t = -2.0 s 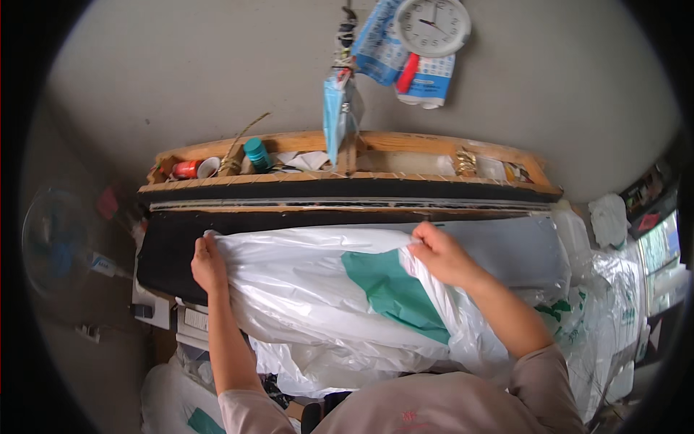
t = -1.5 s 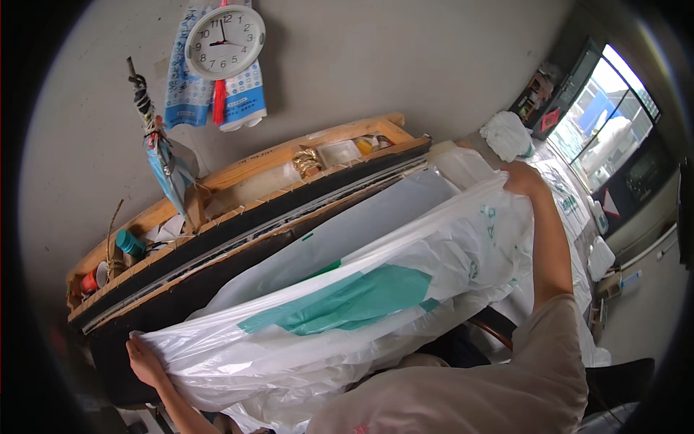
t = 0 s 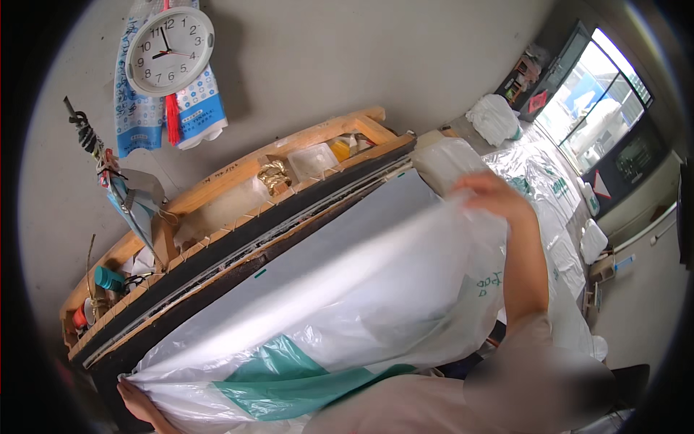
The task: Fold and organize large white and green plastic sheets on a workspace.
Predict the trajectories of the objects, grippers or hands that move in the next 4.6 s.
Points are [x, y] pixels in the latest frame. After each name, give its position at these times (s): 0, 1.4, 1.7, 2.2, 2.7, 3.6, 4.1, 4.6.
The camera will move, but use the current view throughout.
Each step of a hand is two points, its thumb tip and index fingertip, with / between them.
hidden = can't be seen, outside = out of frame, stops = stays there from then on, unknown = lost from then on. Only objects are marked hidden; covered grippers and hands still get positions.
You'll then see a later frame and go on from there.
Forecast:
white plastic sheet with teal rectangle and lettering: [325, 325] [348, 333] [329, 348] [259, 351] [250, 343] [301, 346] [309, 418] [273, 316]
left hand: [122, 378]/[125, 380] outside outside [107, 364]/[107, 363] [102, 350]/[101, 352] [119, 392]/[120, 386] outside outside
right hand: [466, 212]/[455, 202] [401, 222]/[406, 203] [380, 192]/[379, 195] [428, 160]/[428, 159] [437, 140]/[431, 145] [466, 170]/[469, 150] [334, 278]/[313, 259] [359, 42]/[343, 40]

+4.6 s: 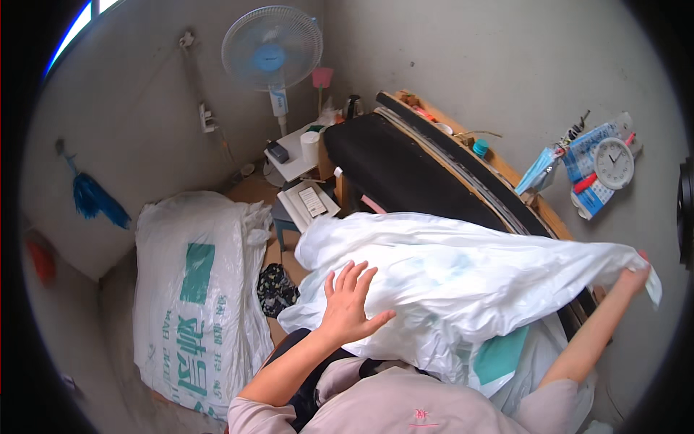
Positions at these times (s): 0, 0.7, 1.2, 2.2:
white plastic sheet with teal rectangle and lettering: [455, 293] [394, 322] [363, 332] [134, 205]
left hand: [392, 310]/[378, 271] [291, 247]/[275, 237] [219, 238]/[199, 219] [73, 246]/[73, 251]
right hand: [644, 256]/[641, 248] [389, 345]/[386, 344] [440, 308]/[429, 301] [173, 134]/[173, 131]

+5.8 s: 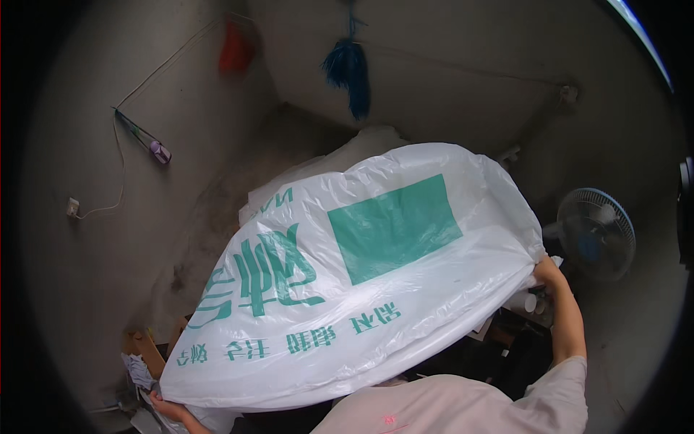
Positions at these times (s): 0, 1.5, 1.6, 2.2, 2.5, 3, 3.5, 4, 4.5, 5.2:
white plastic sheet with teal rectangle and lettering: [358, 271] [331, 234] [334, 227] stops
left hand: [162, 386]/[160, 387] [281, 348]/[273, 338] [308, 357]/[304, 350] [322, 409]/[315, 401] [324, 410]/[317, 402] [382, 416]/[392, 413] outside outside outside outside
right hand: [526, 260]/[526, 251] [429, 303]/[432, 280] [425, 370]/[435, 356] [389, 424]/[391, 424] [416, 415]/[424, 410] outside unknown

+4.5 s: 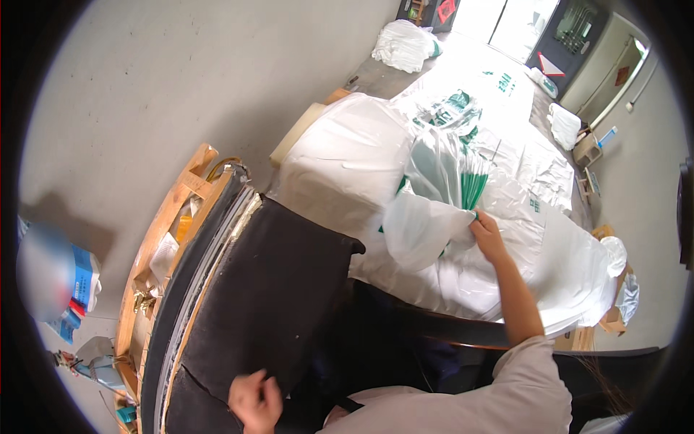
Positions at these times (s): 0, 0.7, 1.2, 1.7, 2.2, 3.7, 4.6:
long white plastic sheet with bold green print: [439, 190] [392, 211] [352, 265] [335, 275] [303, 305] [248, 412] [275, 354]
left hand: [266, 379]/[262, 378] [221, 318]/[215, 295] [175, 404]/[175, 389] outside outside outside outside
right hand: [469, 219]/[464, 219] [452, 245]/[449, 235] [407, 299]/[402, 293] [290, 424]/[280, 419] [253, 293]/[244, 259] [326, 222]/[328, 188] [277, 245]/[274, 230]

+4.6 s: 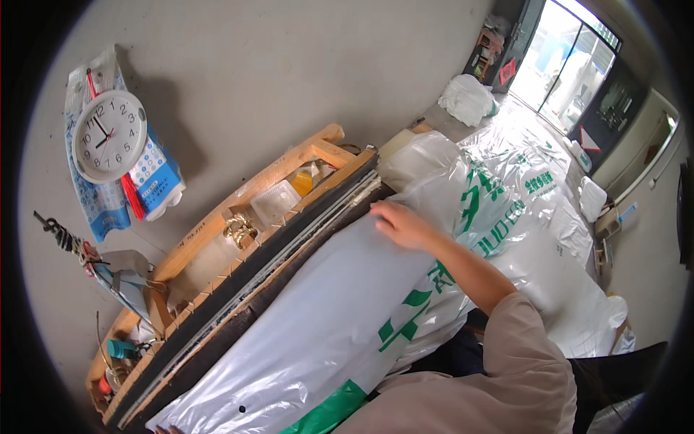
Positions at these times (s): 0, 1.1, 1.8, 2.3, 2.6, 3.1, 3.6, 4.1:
long white plastic sheet with bold green print: [363, 309] [423, 256] [475, 253] [466, 217] stops
translucent white plastic sheet: [553, 293] [553, 293] [558, 273] [510, 283] [476, 299] [321, 335] [285, 394] [271, 416]
left hand: [173, 429]/[156, 427] [228, 372]/[206, 360] [289, 355]/[259, 327] [298, 386]/[280, 360] outside outside outside outside
right hand: [383, 220]/[380, 209] [562, 293]/[567, 292] [500, 260]/[489, 259] [445, 267]/[438, 255] [474, 234]/[470, 232] [390, 227]/[377, 191] [384, 249]/[378, 220] [375, 247]/[366, 220]

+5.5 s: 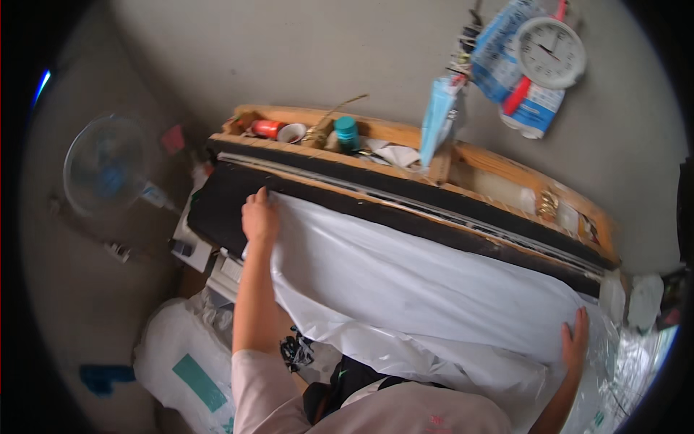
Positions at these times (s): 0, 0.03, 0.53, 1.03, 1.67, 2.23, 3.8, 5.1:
long white plastic sheet with bold green print: [407, 282] [419, 286] [505, 311] [515, 306] [451, 293] [435, 292] [526, 328] [561, 310]
translucent white plastic sheet: [407, 309] [418, 310] [492, 343] [494, 339] [452, 312] [442, 292] [469, 357] [469, 370]
left hand: [267, 205]/[260, 193] [269, 204]/[264, 197] [234, 204]/[226, 203] [214, 203]/[212, 202] [230, 212]/[227, 207] [274, 178]/[265, 173] [258, 217]/[256, 216] [257, 219]/[253, 218]
right hand: [565, 324]/[578, 308] [568, 325]/[578, 311] [567, 323]/[582, 317] [558, 312]/[570, 301] [602, 270]/[601, 267] [611, 262]/[608, 263] [459, 358]/[467, 344] [596, 303]/[605, 297]

